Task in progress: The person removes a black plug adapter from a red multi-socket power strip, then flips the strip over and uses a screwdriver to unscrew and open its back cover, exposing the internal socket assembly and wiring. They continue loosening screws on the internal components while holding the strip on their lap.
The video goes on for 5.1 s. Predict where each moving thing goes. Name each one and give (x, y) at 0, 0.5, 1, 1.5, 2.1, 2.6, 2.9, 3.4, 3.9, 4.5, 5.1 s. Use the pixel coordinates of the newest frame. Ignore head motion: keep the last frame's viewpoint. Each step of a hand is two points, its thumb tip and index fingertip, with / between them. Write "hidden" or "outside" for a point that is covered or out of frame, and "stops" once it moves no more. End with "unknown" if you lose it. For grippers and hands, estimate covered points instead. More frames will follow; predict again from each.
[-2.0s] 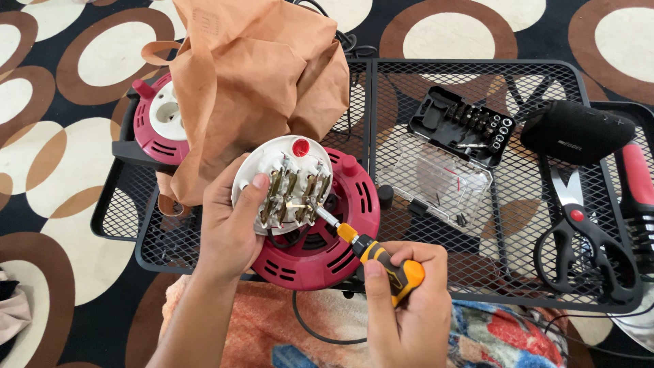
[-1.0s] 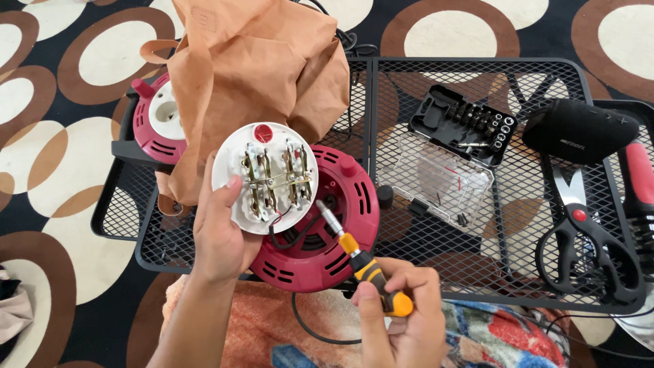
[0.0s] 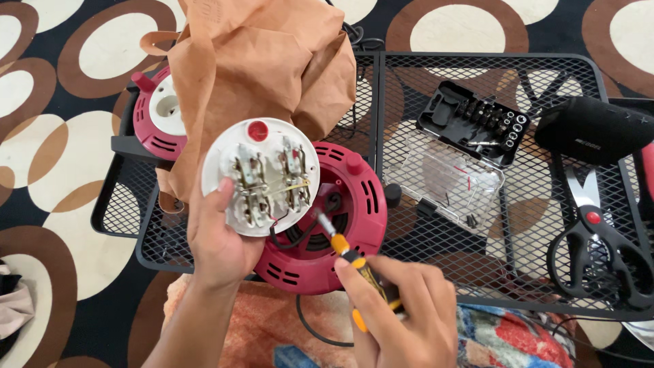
white round socket plate with metal contacts: (261, 177) (207, 221) (221, 196) (235, 194) (220, 291) (280, 205) (302, 185) (307, 188) (307, 190) (312, 195) (313, 200)
yellow and black screwdriver: (355, 264) (343, 231) (426, 261) (416, 254) (423, 260) stops
left hand: (226, 182)/(239, 141) (157, 237)/(173, 188) (167, 206)/(190, 166) (209, 215)/(198, 160) (201, 318)/(162, 270) (261, 243)/(254, 199) (278, 218)/(277, 193) (276, 216)/(277, 186) (272, 220)/(274, 181) (282, 227)/(280, 195) (283, 232)/(282, 199)
right hand: (353, 295)/(344, 262) (345, 283)/(333, 238) (424, 290)/(419, 269) (405, 299)/(406, 263) (269, 336)/(274, 316) (318, 262)/(325, 255) (333, 243)/(340, 243) (329, 258)/(336, 251) (333, 241)/(340, 236) (342, 244)/(343, 251) (342, 249)/(347, 252)

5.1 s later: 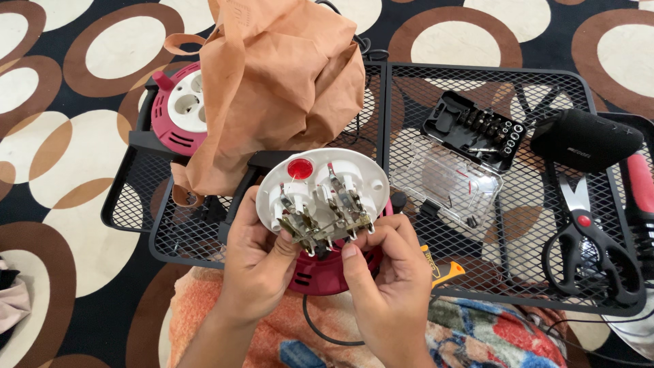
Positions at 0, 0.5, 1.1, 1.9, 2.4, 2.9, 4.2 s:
white round socket plate with metal contacts: (322, 198) (320, 191) (318, 190) (302, 185) (307, 188) (308, 189) (311, 194)
yellow and black screwdriver: (429, 260) (418, 255) (421, 250) (418, 269) (369, 274) (375, 269) (382, 264)
left hand: (294, 227)/(292, 197) (288, 215)/(292, 185) (313, 211)/(296, 176) (306, 212)/(277, 169) (317, 218)/(286, 174) (314, 214)/(286, 176) (315, 206)/(295, 179)
right hand: (348, 246)/(353, 250) (393, 252)/(402, 240) (420, 294)/(435, 267) (419, 296)/(442, 297) (371, 293)/(397, 308) (377, 288)/(401, 304) (387, 282)/(409, 298)

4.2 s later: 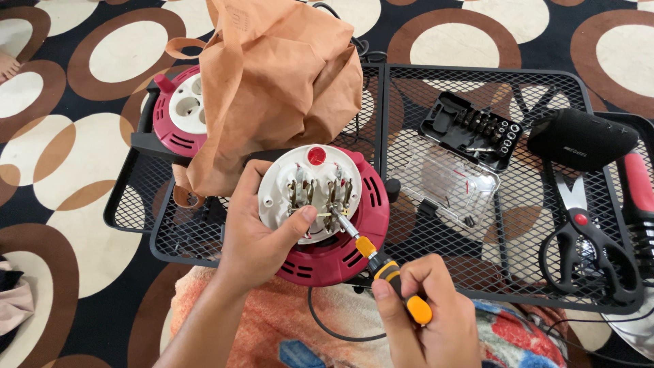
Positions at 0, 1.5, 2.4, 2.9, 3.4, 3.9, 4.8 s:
yellow and black screwdriver: (380, 264) (364, 293) (373, 283) (361, 274) (366, 270) (367, 266) (394, 263)
left hand: (313, 206)/(293, 179) (270, 200)/(277, 187) (273, 193)/(280, 186) (287, 194)/(291, 192) (277, 200)/(296, 172) (276, 194)/(295, 179) (262, 181)/(272, 166)
right hand: (385, 281)/(407, 298) (368, 312)/(396, 327) (372, 299)/(401, 317) (365, 291)/(391, 305) (372, 286)/(398, 300) (374, 281)/(400, 295) (398, 281)/(424, 293)

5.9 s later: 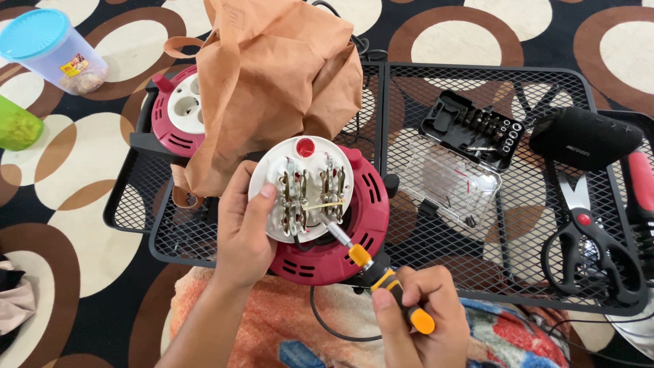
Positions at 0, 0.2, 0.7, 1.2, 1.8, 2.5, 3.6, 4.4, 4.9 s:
yellow and black screwdriver: (375, 272) (378, 267) (355, 276) (371, 267) (372, 266) (371, 268) (378, 270) (376, 265) (372, 263)
left hand: (268, 184)/(281, 179) (267, 183)/(286, 174) (260, 178)/(279, 171) (263, 177)/(283, 171) (271, 180)/(289, 175) (276, 184)/(292, 181) (274, 184)/(289, 183) (278, 185)/(293, 180) (282, 182)/(293, 183)
right hand: (383, 289)/(407, 299) (385, 286)/(407, 298) (362, 294)/(386, 304) (371, 285)/(395, 299) (373, 284)/(400, 298) (374, 286)/(397, 298) (382, 288)/(405, 291) (380, 281)/(400, 281) (370, 282)/(378, 252)

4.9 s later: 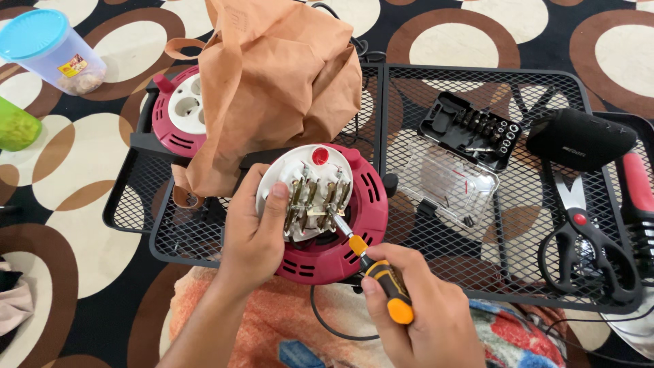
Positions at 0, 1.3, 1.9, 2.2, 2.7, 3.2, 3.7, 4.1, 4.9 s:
yellow and black screwdriver: (371, 263) (380, 247) (389, 246) (384, 250) (378, 256) (354, 263) (352, 261) (355, 264) (361, 259)
left hand: (282, 182)/(293, 184) (273, 184)/(287, 178) (272, 181)/(289, 178) (270, 180)/(290, 176) (266, 175)/(288, 174) (274, 182)/(292, 172) (298, 200)/(297, 166) (319, 214)/(306, 175) (326, 218)/(309, 172)
right hand: (369, 282)/(377, 252) (390, 249)/(384, 239) (402, 253)/(396, 238) (396, 258)/(394, 242) (389, 268)/(388, 251) (363, 277)/(360, 251) (358, 274)/(357, 250) (357, 274)/(359, 251) (347, 266)/(359, 236)

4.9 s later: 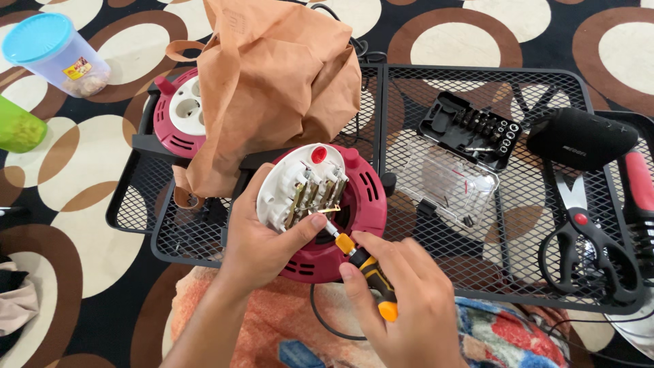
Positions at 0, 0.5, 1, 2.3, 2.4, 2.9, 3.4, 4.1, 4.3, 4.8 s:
white round socket plate with metal contacts: (301, 189) (301, 188) (299, 187) (292, 178) (294, 179) (293, 182) (291, 181) (293, 185) (296, 188) (298, 190)
yellow and black screwdriver: (361, 259) (370, 246) (373, 242) (380, 234) (378, 233) (379, 235) (391, 248) (368, 246) (371, 247) (369, 251)
left hand: (325, 218)/(308, 172) (318, 207)/(308, 178) (319, 207)/(308, 178) (316, 201)/(300, 166) (317, 202)/(301, 168) (312, 205)/(298, 171) (306, 203)/(293, 164) (294, 192)/(287, 163) stops
right hand: (347, 266)/(358, 236) (445, 260)/(384, 240) (396, 263)/(385, 253) (373, 264)/(390, 266) (371, 263)/(388, 265) (375, 259)/(386, 222) (394, 266)/(401, 237) (368, 262)/(376, 236) (374, 264)/(379, 239) (371, 270)/(379, 244)

